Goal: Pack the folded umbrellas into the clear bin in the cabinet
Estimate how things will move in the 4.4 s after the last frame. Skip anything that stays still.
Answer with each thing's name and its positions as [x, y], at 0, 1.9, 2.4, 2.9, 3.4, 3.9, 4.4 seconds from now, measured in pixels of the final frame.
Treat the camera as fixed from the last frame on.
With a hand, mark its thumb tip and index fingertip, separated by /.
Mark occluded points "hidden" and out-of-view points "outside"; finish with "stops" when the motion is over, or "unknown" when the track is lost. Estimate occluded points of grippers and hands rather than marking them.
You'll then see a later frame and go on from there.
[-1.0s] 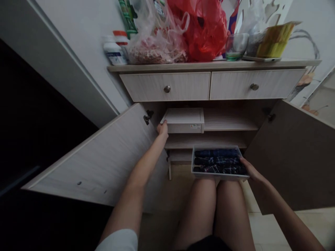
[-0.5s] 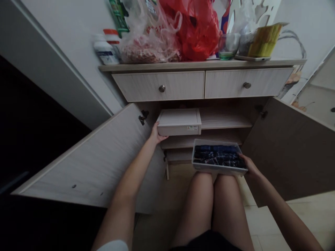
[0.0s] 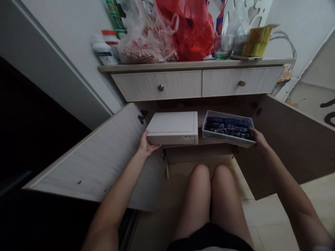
white plastic box case: [173, 128] [199, 127] [199, 122] [200, 117] [200, 115] [200, 113] [199, 110]
left hand: [148, 131]/[154, 132] [175, 129]/[178, 131] unknown
right hand: [248, 127]/[245, 129] [224, 118]/[212, 124] unknown

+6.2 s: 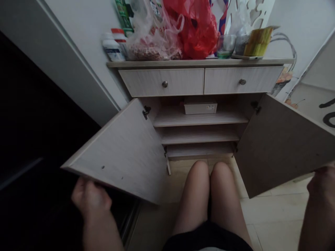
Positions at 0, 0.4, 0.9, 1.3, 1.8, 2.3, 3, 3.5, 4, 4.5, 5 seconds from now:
light wood cabinet door: [125, 153] [156, 146] [169, 134] [171, 131] [172, 127] stops
light wood cabinet door: [280, 145] [262, 140] [241, 129] [234, 127] [232, 124] [231, 123] [231, 121] [232, 124] stops
left hand: [102, 170]/[101, 168] [151, 158]/[148, 153] [187, 135]/[186, 132] [196, 125]/[196, 122] [199, 118]/[200, 117] [200, 114]/[200, 114] [200, 112]/[200, 112] [200, 117]/[200, 113] [195, 137]/[192, 147] [189, 125]/[189, 115] [197, 118]/[196, 114]
right hand: [321, 158]/[317, 166] [282, 156]/[281, 152] [236, 139]/[236, 137] [216, 123]/[216, 124] [209, 116]/[210, 118] [208, 113]/[208, 115] [207, 112]/[207, 113] [206, 113]/[208, 112] [211, 137]/[214, 143] [221, 126]/[221, 108] [208, 116]/[209, 113]

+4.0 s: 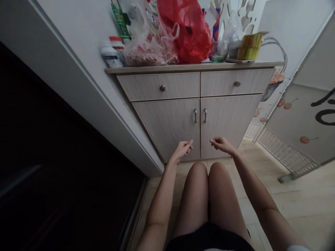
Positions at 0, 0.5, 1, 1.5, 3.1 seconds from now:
light wood cabinet door: [170, 128] [170, 128] [170, 128] [170, 130] [114, 156]
light wood cabinet door: [229, 125] [229, 125] [229, 125] [229, 127] [279, 142]
left hand: [194, 139]/[190, 149] [187, 127]/[186, 118] [195, 120]/[194, 116] [196, 125]/[194, 122] [105, 190]/[81, 188]
right hand: [209, 139]/[212, 144] [219, 127]/[217, 110] [205, 118]/[207, 115] [206, 121]/[206, 122] [307, 161]/[327, 154]

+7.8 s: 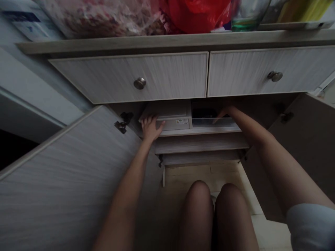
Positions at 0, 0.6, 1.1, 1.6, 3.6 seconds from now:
dark plaid folded umbrellas: hidden hidden [250, 115] [250, 114] [258, 124]
light wood cabinet door: [68, 188] [68, 188] [68, 188] [68, 188] [85, 200]
light wood cabinet door: [306, 150] [306, 150] [306, 150] [306, 150] outside
left hand: [163, 122]/[160, 115] [163, 122]/[159, 115] [163, 122]/[159, 115] [163, 122]/[159, 115] outside

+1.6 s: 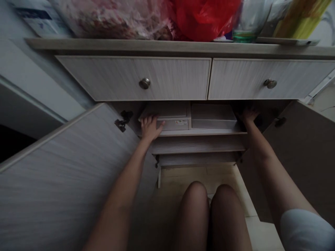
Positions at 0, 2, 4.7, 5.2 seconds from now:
dark plaid folded umbrellas: [246, 117] [253, 124] stops
light wood cabinet door: [68, 185] [81, 198] [158, 151] [158, 151]
light wood cabinet door: [306, 157] [326, 189] [251, 149] [251, 149]
left hand: [163, 123]/[159, 115] outside [190, 131]/[192, 147] [175, 125]/[186, 145]
right hand: [235, 109]/[247, 107] outside [232, 125]/[223, 135] [249, 124]/[233, 144]

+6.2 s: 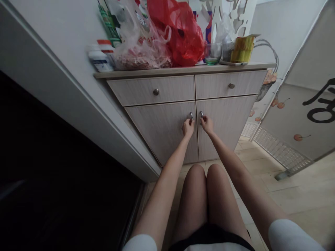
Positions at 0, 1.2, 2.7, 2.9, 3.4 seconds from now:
light wood cabinet door: [165, 132] [155, 151] [109, 162] stops
light wood cabinet door: [225, 127] [241, 136] [276, 141] stops
left hand: [193, 121]/[194, 121] [159, 166]/[157, 164] [133, 167]/[127, 162] [186, 125]/[187, 125] [191, 118]/[194, 121]
right hand: [200, 116]/[200, 118] [246, 149]/[242, 147] [308, 144]/[299, 136] [230, 120]/[228, 120] [218, 116]/[216, 116]

